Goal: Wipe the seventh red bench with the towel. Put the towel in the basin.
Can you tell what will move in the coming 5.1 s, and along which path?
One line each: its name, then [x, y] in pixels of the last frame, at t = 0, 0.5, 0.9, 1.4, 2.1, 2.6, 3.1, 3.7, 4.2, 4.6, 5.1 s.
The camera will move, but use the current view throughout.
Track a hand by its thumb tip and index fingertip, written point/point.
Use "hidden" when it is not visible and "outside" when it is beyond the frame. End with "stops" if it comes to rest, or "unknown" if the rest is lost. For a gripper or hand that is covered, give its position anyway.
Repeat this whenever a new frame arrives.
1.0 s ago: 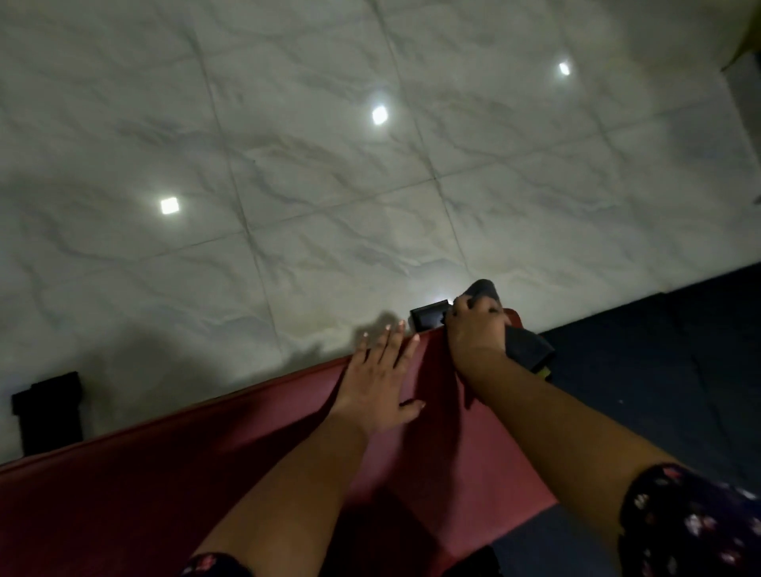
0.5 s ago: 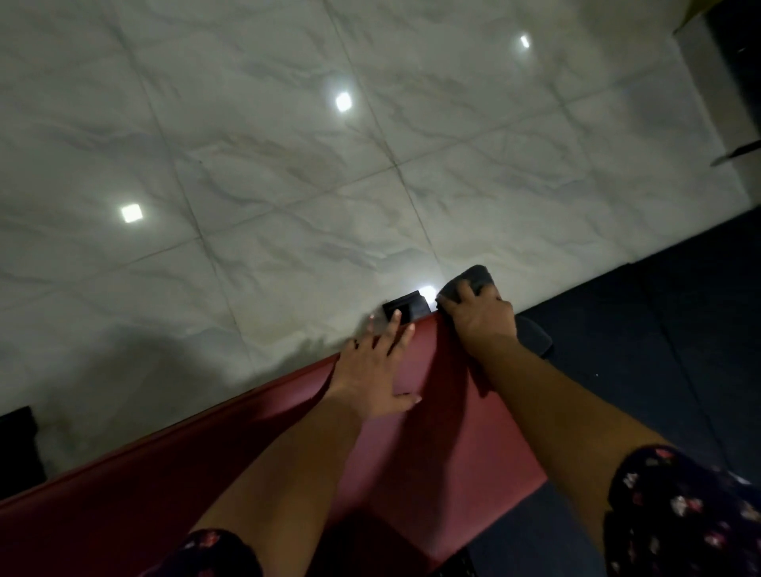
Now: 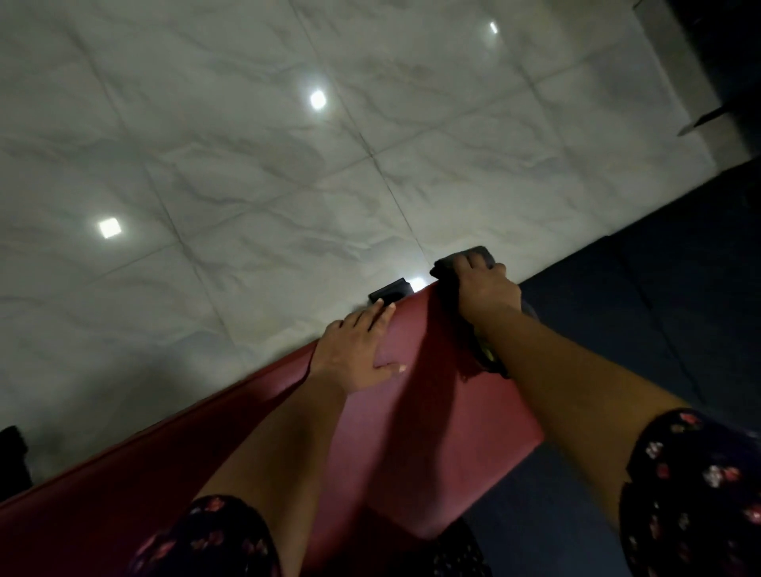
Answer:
dark gray towel with yellow-green lining: [466, 302] [501, 377] outside outside outside outside outside outside outside outside hidden
left hand: [398, 359]/[389, 302] [308, 360]/[318, 299] outside/[284, 480] outside/[553, 526] outside outside outside outside outside outside unknown
right hand: [470, 292]/[461, 261] [485, 340]/[455, 300] outside/[561, 529] outside outside outside outside outside outside outside unknown

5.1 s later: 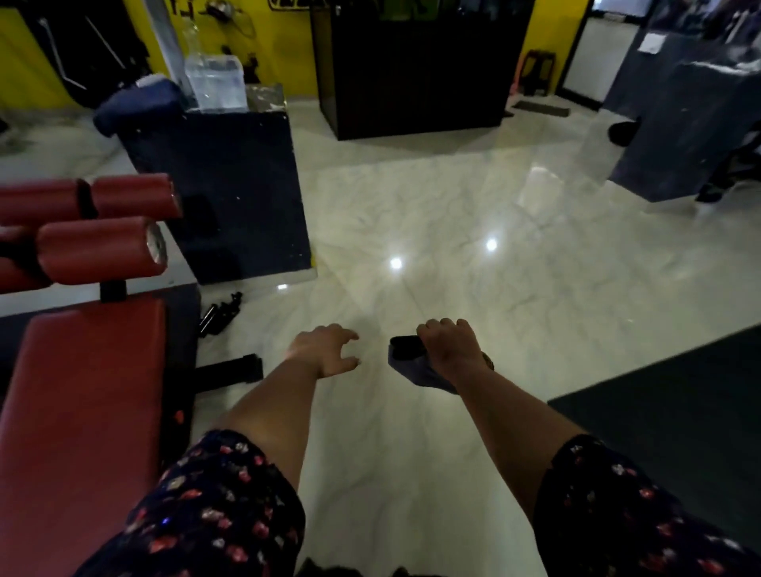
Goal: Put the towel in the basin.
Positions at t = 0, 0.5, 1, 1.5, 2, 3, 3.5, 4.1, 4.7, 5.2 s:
dark gray towel with yellow-green lining: [421, 365] [368, 278] [331, 205] [308, 137] [257, 72] [219, 21] [207, 24] [208, 40] [226, 70] [230, 89]
left hand: [358, 360]/[356, 333] [318, 278]/[315, 265] [291, 208]/[289, 197] [279, 147]/[274, 138] [240, 76]/[222, 67] outside/[200, 14] [196, 2]/[198, 16] [192, 25]/[180, 35] [222, 84]/[212, 83] [231, 99]/[222, 84]
right hand: [436, 364]/[433, 351] [371, 255]/[368, 249] [334, 180]/[332, 181] [310, 117]/[307, 114] [256, 46]/[253, 37] outside [210, 24]/[199, 14] [226, 42]/[222, 33] [218, 52]/[211, 55] [224, 78]/[219, 77]

